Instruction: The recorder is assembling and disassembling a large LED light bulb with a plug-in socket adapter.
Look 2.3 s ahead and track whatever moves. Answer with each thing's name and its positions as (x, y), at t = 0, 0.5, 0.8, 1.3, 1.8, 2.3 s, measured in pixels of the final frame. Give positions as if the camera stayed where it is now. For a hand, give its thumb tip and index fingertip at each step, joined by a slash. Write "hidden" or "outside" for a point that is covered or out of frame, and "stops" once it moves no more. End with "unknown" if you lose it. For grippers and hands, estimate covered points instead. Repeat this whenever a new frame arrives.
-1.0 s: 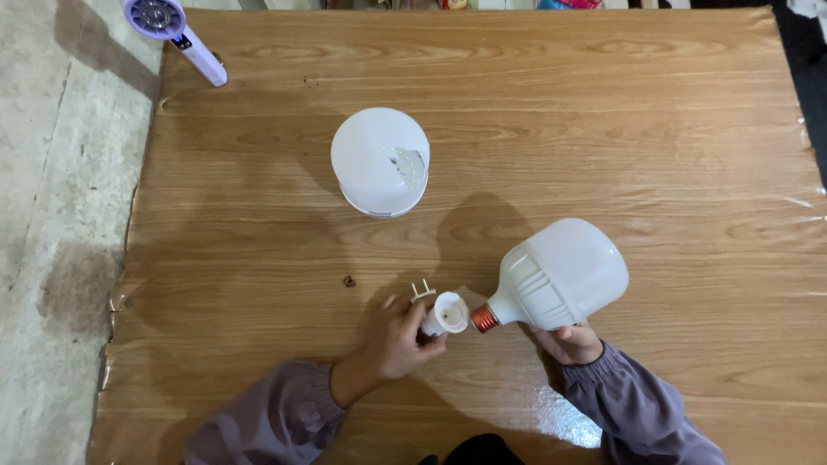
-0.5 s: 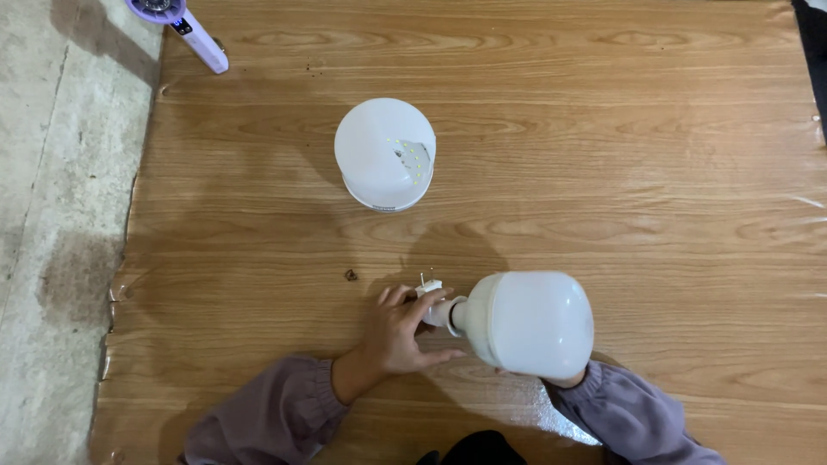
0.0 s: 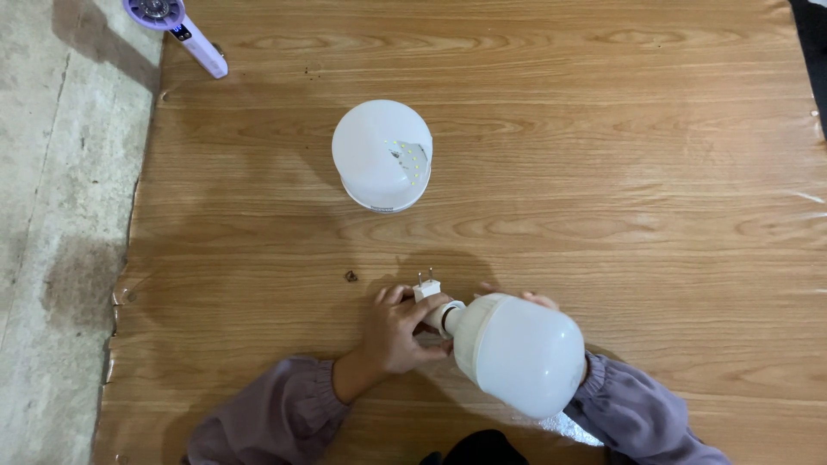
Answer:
large white LED bulb: (518, 353) (505, 340) (508, 307) (501, 319) (488, 333) (499, 323)
white plug-in socket adapter: (435, 306) (428, 287) (422, 271) (409, 301) (400, 298) (410, 304)
left hand: (453, 348)/(448, 298) (444, 327)/(436, 271) (434, 313)/(414, 271) (427, 316)/(405, 259) (425, 321)/(400, 266) (409, 313)/(403, 274)
right hand: (540, 408)/(514, 295) (532, 409)/(595, 312) (524, 370)/(568, 281) (529, 379)/(537, 279) (517, 354)/(514, 289) (532, 391)/(538, 281)

